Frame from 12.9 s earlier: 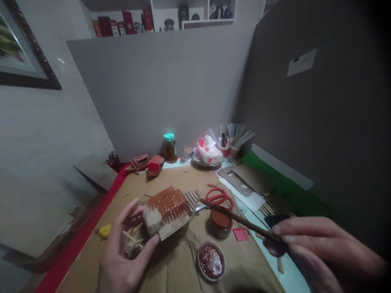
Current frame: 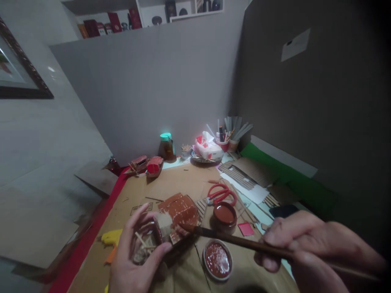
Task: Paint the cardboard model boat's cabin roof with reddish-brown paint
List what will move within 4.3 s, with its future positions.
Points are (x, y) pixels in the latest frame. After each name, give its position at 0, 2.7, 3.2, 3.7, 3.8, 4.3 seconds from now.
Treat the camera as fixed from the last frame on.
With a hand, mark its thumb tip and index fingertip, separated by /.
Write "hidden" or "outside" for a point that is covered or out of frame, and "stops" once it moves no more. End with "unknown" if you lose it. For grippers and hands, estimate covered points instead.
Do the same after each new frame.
cardboard model boat: (172, 221) (185, 241) (189, 247) stops
left hand: (166, 231)/(146, 208) (164, 253)/(149, 204) (169, 261)/(154, 208) (171, 262)/(155, 209) stops

